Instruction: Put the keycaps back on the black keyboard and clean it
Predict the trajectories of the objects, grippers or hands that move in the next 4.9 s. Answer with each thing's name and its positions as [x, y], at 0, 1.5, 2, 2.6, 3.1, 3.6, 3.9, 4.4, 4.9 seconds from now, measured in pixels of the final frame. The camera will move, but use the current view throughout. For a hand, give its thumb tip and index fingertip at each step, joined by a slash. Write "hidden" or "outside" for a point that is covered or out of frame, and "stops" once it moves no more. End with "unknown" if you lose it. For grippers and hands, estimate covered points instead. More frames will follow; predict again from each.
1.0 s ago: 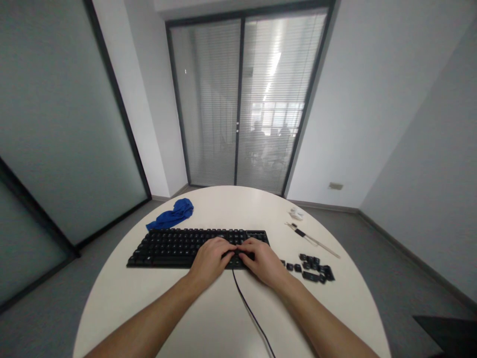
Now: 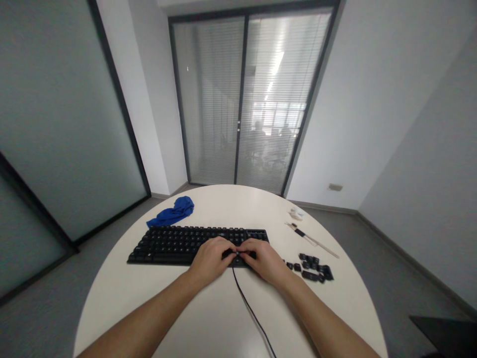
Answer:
black keycap: hidden [282, 262] [241, 249] [230, 258] [231, 258] [232, 259] [231, 259] hidden hidden
left hand: [233, 254]/[237, 253] [229, 264]/[234, 256] [226, 257]/[231, 253] [230, 261]/[230, 259] [229, 261]/[233, 257] [232, 262]/[232, 262] [234, 264]/[230, 265] [232, 266]/[233, 261] [231, 266]/[233, 261]
right hand: [242, 254]/[233, 252] [287, 270]/[280, 259] [243, 254]/[241, 247] [231, 264]/[231, 261] [240, 261]/[232, 258] [238, 262]/[232, 259] [238, 262]/[233, 264] [273, 257]/[270, 253] [292, 266]/[281, 261]

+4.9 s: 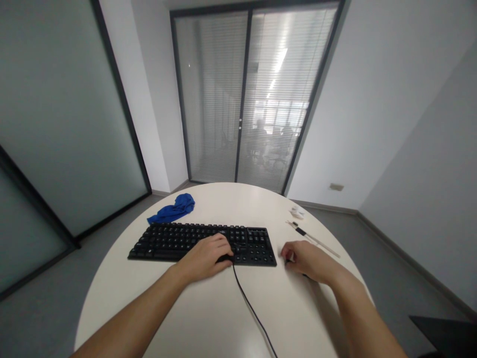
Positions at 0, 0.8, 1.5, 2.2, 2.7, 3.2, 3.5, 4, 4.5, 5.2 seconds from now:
black keycap: [287, 262] [239, 255] [236, 256] [239, 256] [240, 257] [239, 258] hidden hidden hidden hidden
black keycap: [297, 265] [297, 265] [297, 265] [297, 265] [297, 265] [297, 265] [297, 265] [295, 262] [292, 259] [244, 257]
right hand: [293, 264]/[281, 259] [243, 261]/[236, 251] [239, 260]/[235, 260] [242, 261]/[239, 259] [244, 260]/[241, 264] [244, 259]/[243, 267] [245, 262]/[242, 268] [284, 263]/[273, 241] [302, 265]/[291, 256] [253, 263]/[244, 257]

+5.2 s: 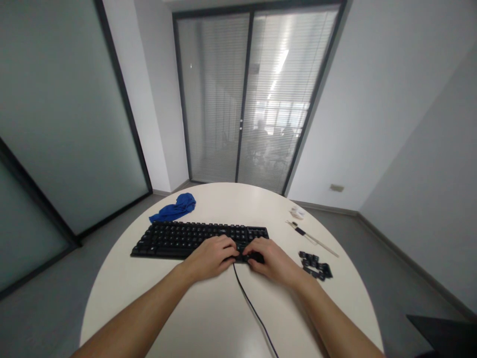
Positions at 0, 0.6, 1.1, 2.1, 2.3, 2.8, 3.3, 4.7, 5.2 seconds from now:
black keycap: [302, 255] [302, 255] [302, 255] [302, 255] [302, 255] [291, 246] [280, 238] [252, 244] [252, 243]
left hand: [235, 260]/[239, 257] [234, 260]/[240, 258] [235, 260]/[241, 256] [238, 260]/[244, 258] [237, 261]/[245, 258] [236, 261]/[245, 257] [235, 261]/[245, 257] [235, 260]/[244, 253] [239, 262]/[250, 249]
right hand: [253, 261]/[244, 256] [250, 259]/[244, 253] [247, 258]/[240, 254] [247, 259]/[242, 255] [252, 256]/[245, 252] [302, 248]/[296, 245] [281, 241]/[276, 237] [254, 245]/[246, 241] [256, 247]/[251, 246]

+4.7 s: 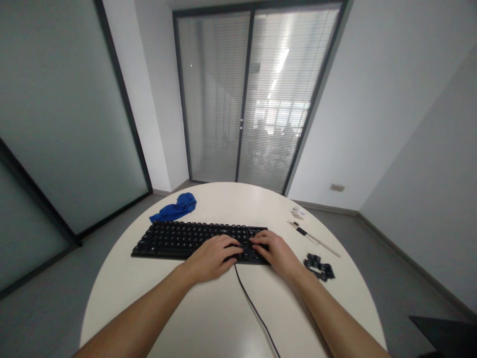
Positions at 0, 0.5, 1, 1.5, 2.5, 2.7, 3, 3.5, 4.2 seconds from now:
black keycap: hidden hidden hidden hidden hidden [306, 249] [284, 240] [255, 245] [257, 243]
left hand: [236, 260]/[245, 253] [240, 262]/[251, 249] [246, 266]/[258, 249] [245, 262]/[256, 251] [243, 266]/[256, 252] [243, 266]/[256, 252] [243, 267]/[254, 255] stops
right hand: [255, 246]/[247, 241] [257, 247]/[251, 246] [259, 246]/[254, 247] [259, 248]/[254, 250] [308, 252]/[302, 249] [312, 255]/[300, 248] [286, 238]/[279, 236] [261, 246]/[253, 247] [261, 245]/[256, 242]

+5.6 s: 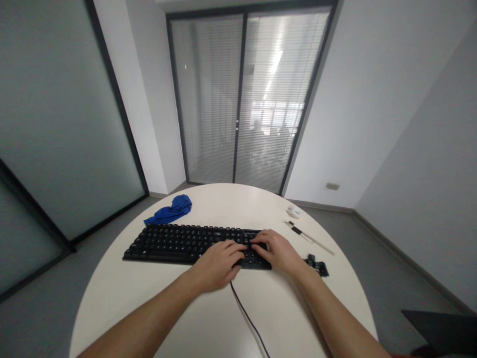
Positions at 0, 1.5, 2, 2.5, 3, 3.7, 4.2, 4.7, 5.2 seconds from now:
black keycap: hidden hidden [303, 248] [260, 242] [261, 245] [260, 246] [259, 246] [259, 246] hidden
left hand: [240, 268]/[246, 261] [248, 270]/[257, 256] [249, 270]/[256, 258] [245, 268]/[252, 257] [243, 267]/[251, 257] [242, 268]/[249, 257] [241, 268]/[250, 258] [241, 269]/[251, 257] [252, 282]/[265, 252]
right hand: [254, 246]/[250, 243] [303, 249]/[312, 250] [303, 244]/[306, 246] [262, 244]/[260, 241] [264, 249]/[258, 241] [265, 250]/[258, 248] [265, 250]/[258, 249] [265, 249]/[257, 249] [270, 240]/[265, 238]

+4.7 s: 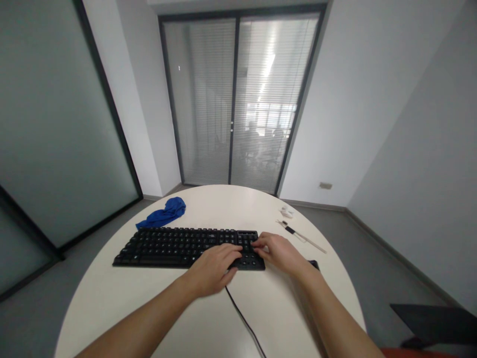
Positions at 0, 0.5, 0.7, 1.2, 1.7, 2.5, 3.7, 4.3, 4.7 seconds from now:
black keycap: hidden hidden hidden [293, 259] [277, 242] [240, 254] [241, 253] [244, 255] [246, 254]
left hand: [235, 270]/[244, 258] [246, 284]/[258, 253] [247, 285]/[257, 255] [249, 282]/[257, 254] [251, 283]/[256, 258] [235, 259]/[240, 252] [236, 261]/[243, 257] [235, 265]/[243, 255] [235, 266]/[242, 257]
right hand: [258, 249]/[251, 249] [263, 241]/[258, 238] [282, 239]/[281, 242] [295, 261]/[292, 259] [280, 242]/[278, 241] [242, 257]/[239, 256] [243, 255]/[238, 254] [246, 258]/[243, 260] [251, 254]/[247, 256]

